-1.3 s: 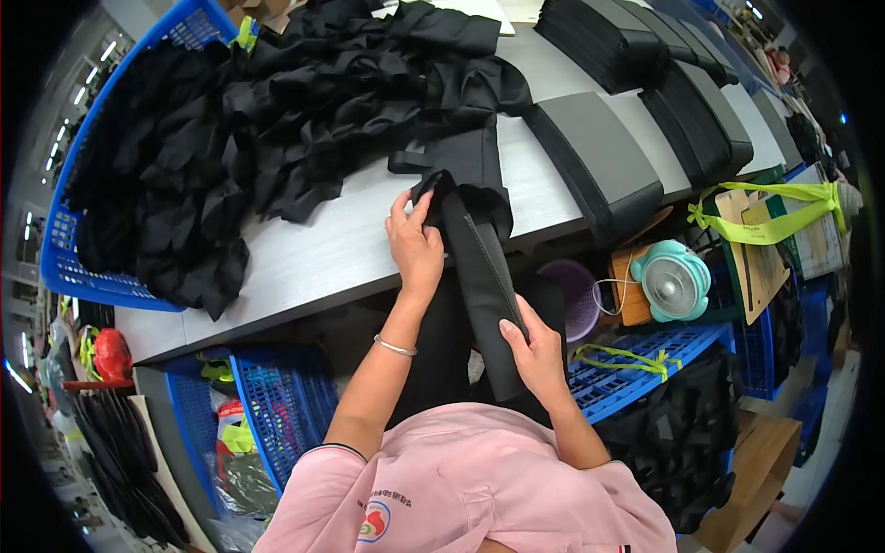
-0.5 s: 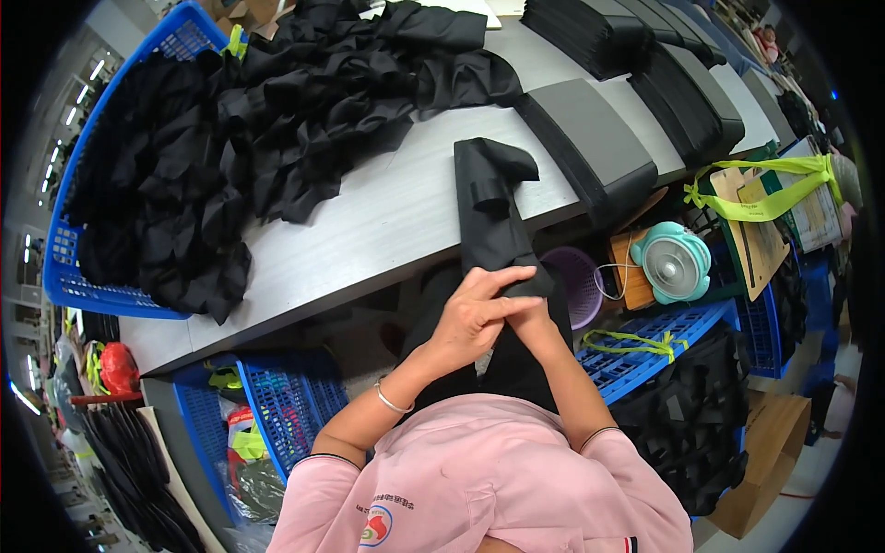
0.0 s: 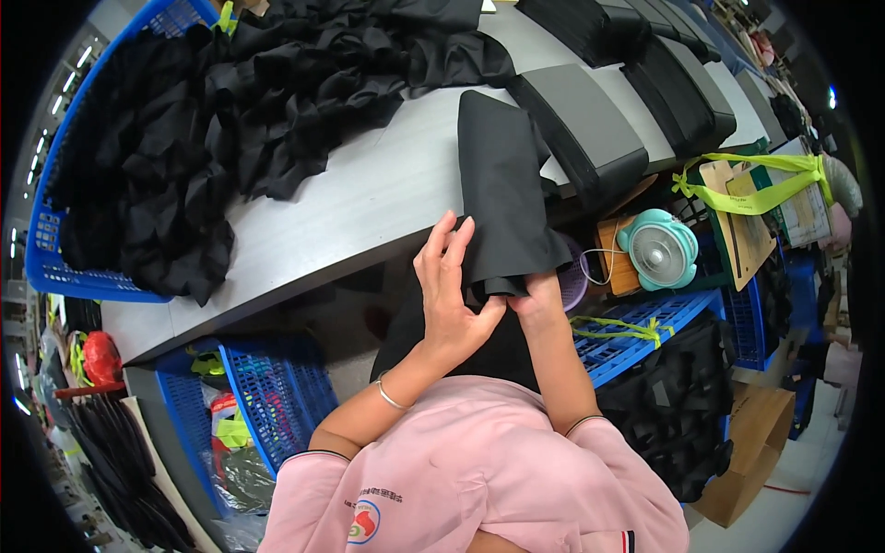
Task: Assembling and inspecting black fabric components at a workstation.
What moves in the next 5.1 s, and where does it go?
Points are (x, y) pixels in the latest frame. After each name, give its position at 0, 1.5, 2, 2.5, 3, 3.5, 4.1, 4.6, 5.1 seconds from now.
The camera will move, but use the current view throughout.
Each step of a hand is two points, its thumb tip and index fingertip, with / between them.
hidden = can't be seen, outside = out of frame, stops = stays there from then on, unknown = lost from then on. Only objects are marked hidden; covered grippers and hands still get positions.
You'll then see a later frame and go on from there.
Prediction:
black fabric pouch with strap: (503, 191) (482, 165) (473, 169) (460, 166) (460, 168) (456, 152) (442, 160) (441, 167) (451, 205)
left hand: (493, 289)/(469, 223) (428, 251)/(429, 220) (460, 261)/(464, 268) (448, 251)/(454, 261) (415, 241)/(403, 238) (469, 217)/(479, 198) (422, 191)/(426, 182) (520, 232)/(522, 233) (494, 181)/(498, 158)
right hand: (526, 226)/(504, 207) (468, 216)/(471, 205) (451, 240)/(449, 217) (437, 234)/(438, 220) (437, 238)/(440, 227) (427, 240)/(430, 215) (438, 244)/(428, 224) (423, 259)/(422, 237) (436, 286)/(438, 262)

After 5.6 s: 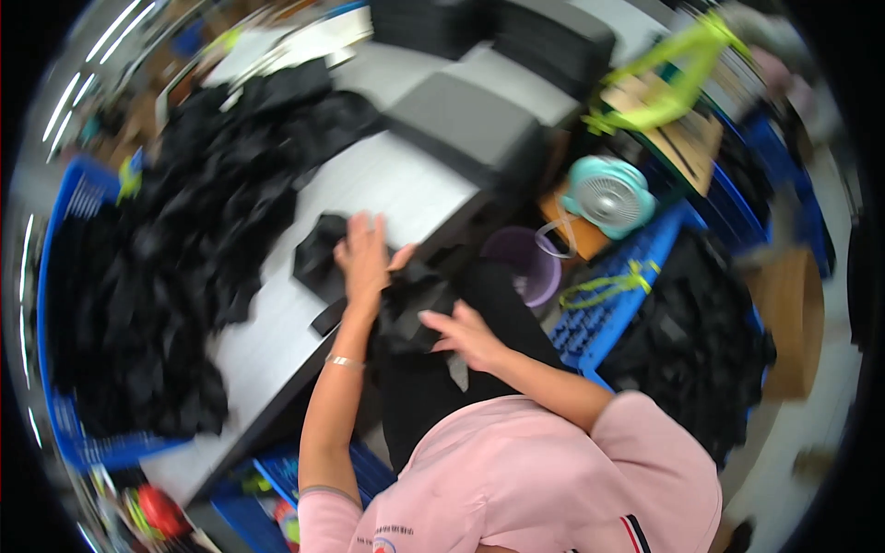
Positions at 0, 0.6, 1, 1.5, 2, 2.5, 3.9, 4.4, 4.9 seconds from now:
black fabric pouch with strap: (380, 283) (400, 297) (696, 273) (666, 314) hidden hidden hidden hidden hidden
black fabric pouch with strap: (343, 122) (343, 122) (343, 122) (343, 122) (343, 122) (350, 141) (460, 286) (487, 275) (429, 281)
left hand: (403, 246)/(376, 216) (319, 240)/(316, 227) (302, 252)/(303, 242) (317, 259)/(318, 252) (329, 262)/(331, 253) (341, 264)/(341, 255) (467, 324)/(427, 279) (488, 352)/(431, 301) (355, 285)/(369, 288)
right hand: (426, 318)/(426, 303) (482, 322)/(473, 316) (695, 336)/(690, 332) (671, 337)/(680, 332) (372, 212)/(353, 195) (358, 195)/(348, 183) (413, 296)/(409, 284) (440, 293)/(431, 282) (408, 299)/(398, 291)

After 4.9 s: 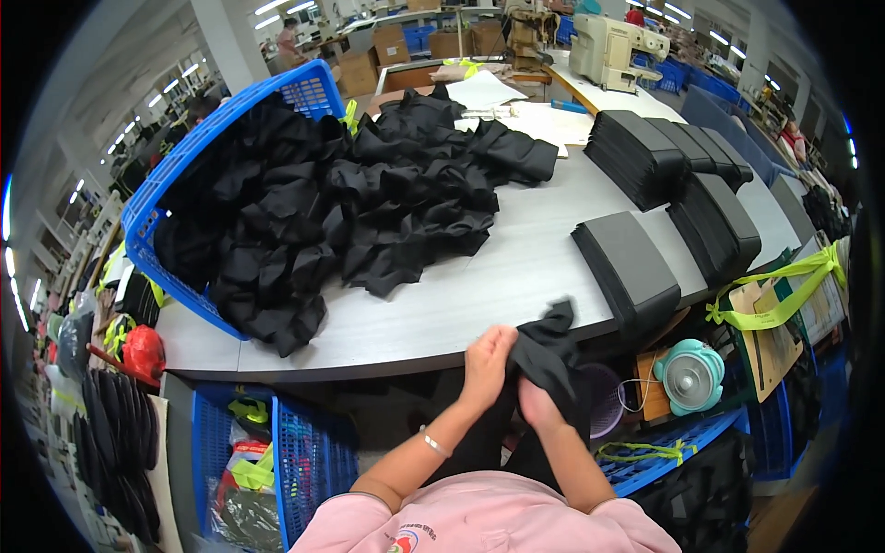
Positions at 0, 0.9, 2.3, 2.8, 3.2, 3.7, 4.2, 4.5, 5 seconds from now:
black fabric pouch with strap: (550, 362) (512, 434) (507, 407) (494, 425) (489, 422) (489, 430) (463, 366) (478, 389) (472, 383)
left hand: (508, 331)/(513, 340) (503, 374)/(511, 378) (519, 417)/(526, 420) (496, 402)/(506, 397) (489, 392)/(498, 382) (499, 405)/(509, 391) (490, 379)/(506, 346) (512, 394)/(521, 358) (487, 375)/(499, 353)
right hand: (526, 366)/(520, 357) (551, 394)/(551, 389) (563, 378)/(549, 367) (559, 392)/(552, 386) (529, 425)/(533, 399) (576, 398)/(574, 376) (548, 370)/(559, 342) (532, 379)/(530, 340) (539, 422)/(544, 413)

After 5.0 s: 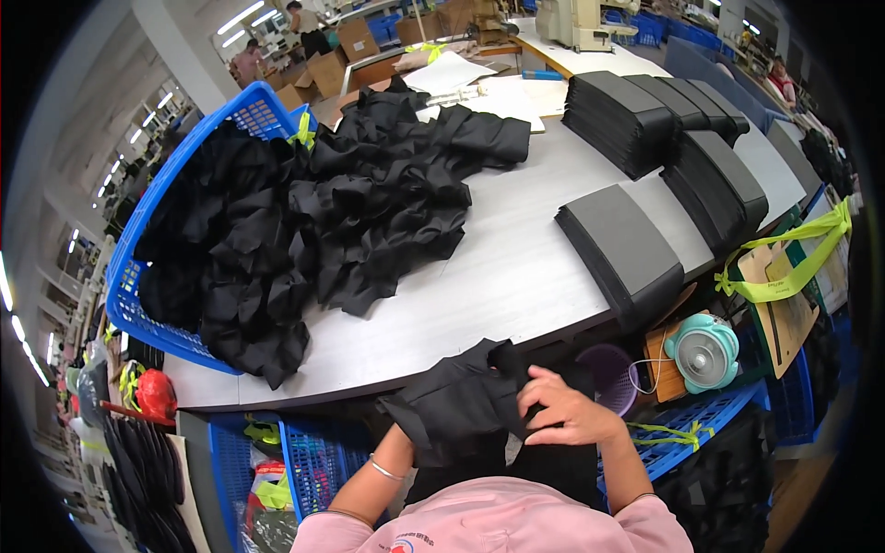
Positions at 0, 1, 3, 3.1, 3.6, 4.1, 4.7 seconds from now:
black fabric pouch with strap: (456, 401) (510, 283) (491, 278) stops
gray and black stiffener panel: (626, 239) (626, 239) (626, 239) (626, 239) (626, 239) (624, 229) (487, 300)
left hand: (473, 389)/(486, 362) (477, 299)/(487, 296) (445, 315)/(441, 303) (447, 308)/(442, 298) (428, 303)/(438, 302) (428, 364)/(439, 358) (495, 371)/(513, 326)
right hand: (529, 438)/(534, 429) (528, 318)/(539, 302) (570, 289)/(588, 263) (614, 265)/(635, 244) (620, 260)/(633, 243) (623, 263)/(624, 247) (549, 374)/(542, 355)

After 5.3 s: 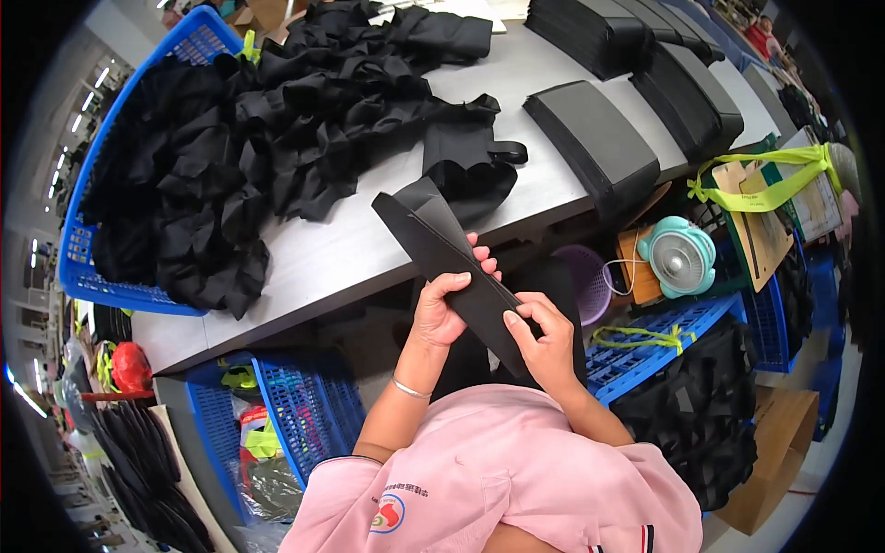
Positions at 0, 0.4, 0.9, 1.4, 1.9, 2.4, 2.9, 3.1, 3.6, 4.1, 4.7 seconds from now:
black fabric pouch with strap: (466, 159) (466, 159) (475, 144) (477, 142) (478, 163) (511, 169) (545, 170) (553, 172) (514, 222) (517, 204) (513, 214)
gray and black stiffener panel: (454, 270) (483, 274) (492, 257) (507, 251) (518, 243) (530, 255) (540, 264) (542, 269) hidden hidden hidden
left hand: (466, 281)/(473, 241) (492, 282)/(488, 251) (454, 214)/(451, 199) (434, 217)/(448, 188) (492, 243)/(521, 208) (505, 242)/(518, 226) (520, 244)/(525, 241) (514, 246)/(519, 241) (537, 322)/(581, 308) (500, 293)/(486, 234) (501, 298)/(517, 247)
right hand: (508, 318)/(517, 318) (513, 321)/(514, 294) (529, 304)/(529, 278) (536, 292)/(536, 269) (538, 292)/(538, 260) (544, 301)/(542, 269) (539, 295)/(540, 262) (547, 297)/(555, 265) (509, 295)/(510, 286) (532, 227)/(513, 212) (537, 245)/(518, 233)

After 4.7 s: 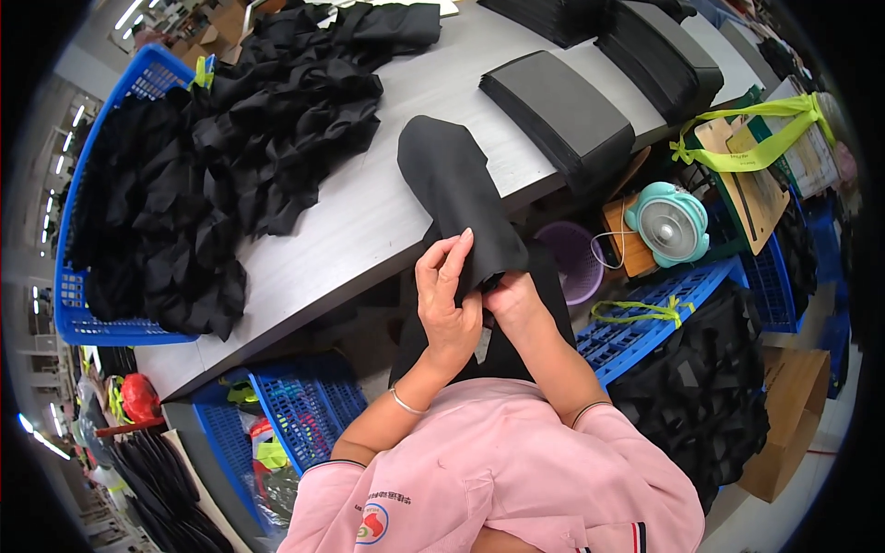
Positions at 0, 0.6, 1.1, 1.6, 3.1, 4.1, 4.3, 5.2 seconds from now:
black fabric pouch with strap: (462, 200) (455, 196) (445, 183) (476, 161) (440, 190) (453, 294) (459, 265) (688, 496)
left hand: (465, 289)/(469, 236) (454, 294)/(448, 241) (403, 267)/(402, 243) (457, 263)/(469, 258) (382, 198)/(377, 188) (419, 289)/(432, 269) (405, 259)/(418, 249) (481, 304)/(482, 292)
right hand: (497, 229)/(477, 218) (479, 227)/(462, 217) (437, 247)/(437, 223) (451, 261)/(450, 245) (428, 270)/(427, 246) (485, 274)/(469, 265) (541, 316)/(516, 274) (666, 512)/(661, 531)

